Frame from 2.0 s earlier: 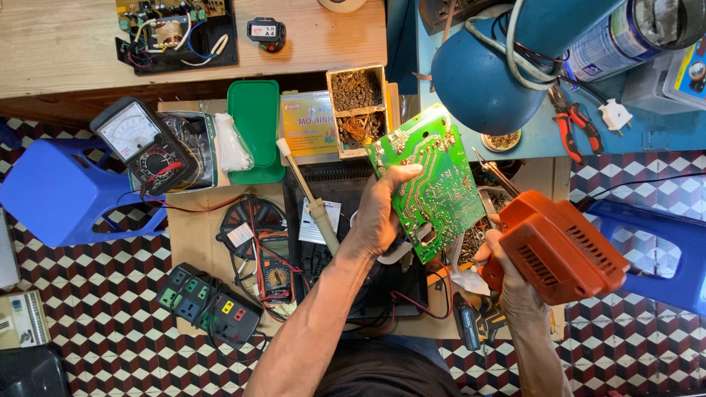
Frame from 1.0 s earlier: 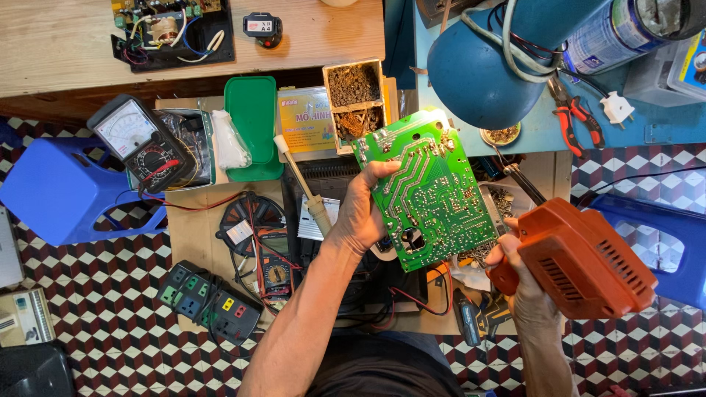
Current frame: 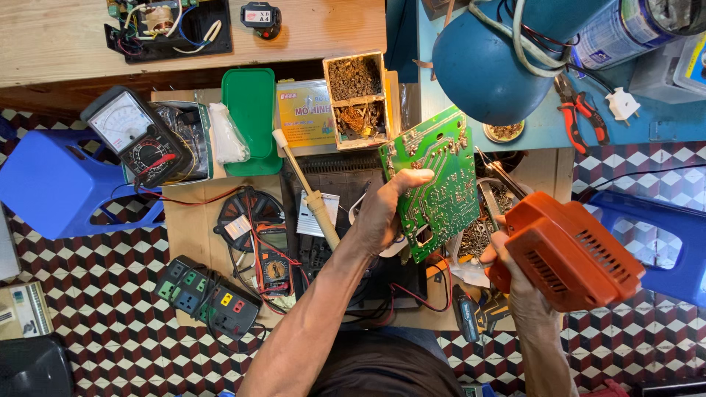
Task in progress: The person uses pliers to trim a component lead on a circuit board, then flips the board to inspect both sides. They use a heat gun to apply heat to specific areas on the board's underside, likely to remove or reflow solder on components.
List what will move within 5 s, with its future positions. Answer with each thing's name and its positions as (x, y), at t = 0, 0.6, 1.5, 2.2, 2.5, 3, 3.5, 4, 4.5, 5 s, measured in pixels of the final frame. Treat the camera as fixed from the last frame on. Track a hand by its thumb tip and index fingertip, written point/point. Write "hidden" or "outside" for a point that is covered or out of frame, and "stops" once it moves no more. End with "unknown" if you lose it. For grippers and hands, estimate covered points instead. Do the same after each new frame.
green circuit board: (434, 183) (439, 187) (469, 207) (465, 216) (460, 212) (455, 207) (458, 211) (464, 215) (460, 214) (457, 209)
orange soldering gun: (565, 251) (566, 253) (556, 223) (556, 227) (553, 225) (543, 225) (545, 225) (553, 227) (549, 224) (544, 222)
left hand: (421, 174)/(439, 174) (439, 188)/(445, 180) (468, 229)/(465, 170) (461, 234)/(455, 177) (456, 232)/(441, 170) (460, 226)/(438, 168) (454, 234)/(438, 172) (460, 238)/(445, 174) (459, 238)/(439, 172) (463, 237)/(436, 170)
right hand: (499, 244)/(505, 223) (499, 242)/(506, 221) (506, 204)/(509, 179) (504, 209)/(503, 189) (505, 208)/(500, 185) (495, 211)/(498, 187) (495, 213)/(497, 190) (497, 214)/(498, 186) (493, 213)/(494, 187) (489, 211)/(494, 185)

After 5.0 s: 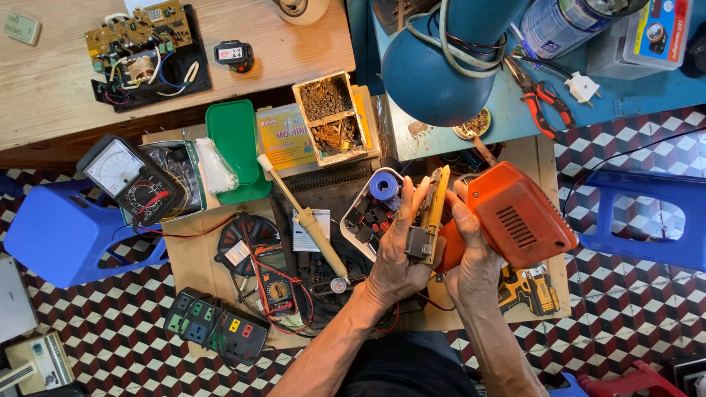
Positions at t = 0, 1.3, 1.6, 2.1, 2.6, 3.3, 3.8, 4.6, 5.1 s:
green circuit board: (430, 215) (416, 207) (403, 211) (405, 204) (404, 206) (407, 213) (420, 207) stops
orange soldering gun: (514, 216) (511, 212) (516, 234) (517, 239) (520, 246) (525, 236) (508, 216) (504, 213) (502, 212)
left hand: (441, 241)/(402, 181) (427, 233)/(393, 178) (383, 199)/(392, 183) (390, 207)/(387, 167) (394, 210)/(377, 159) (395, 207)/(404, 191) (428, 226)/(420, 185) (433, 229)/(398, 175) (430, 230)/(398, 180)
right hand: (460, 213)/(465, 187) (460, 212)/(460, 187) (457, 237)/(458, 212) (464, 247)/(462, 234) (467, 251)/(465, 231) (467, 230)/(464, 205) (451, 212)/(452, 188) stops

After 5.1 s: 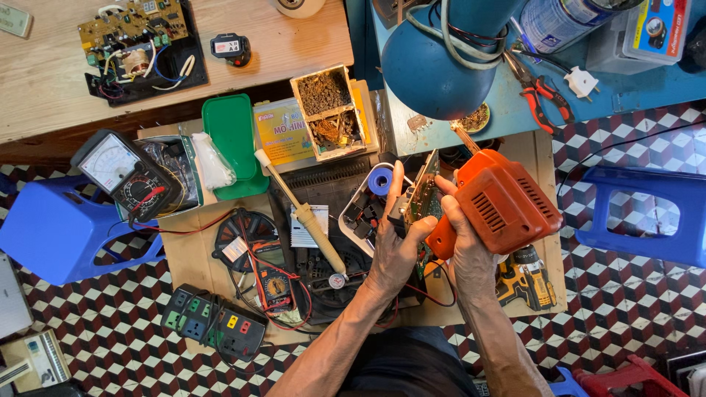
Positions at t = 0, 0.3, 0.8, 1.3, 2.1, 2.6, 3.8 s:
green circuit board: (419, 200) (419, 200) (422, 209) (405, 201) (403, 203) (403, 203) (390, 203)
orange soldering gun: (503, 204) (503, 203) (509, 205) (504, 239) (496, 234) (497, 233) (539, 179)
left hand: (430, 222)/(398, 172) (430, 222)/(396, 169) (423, 215)/(393, 165) (390, 197)/(396, 179) (392, 199)/(401, 183) (392, 200)/(400, 183) (374, 196)/(382, 184)
right hand: (449, 205)/(457, 183) (451, 204)/(466, 176) (456, 208)/(453, 189) (453, 247)/(450, 247) (447, 243)/(451, 222) (449, 243)/(451, 229) (494, 180)/(498, 169)

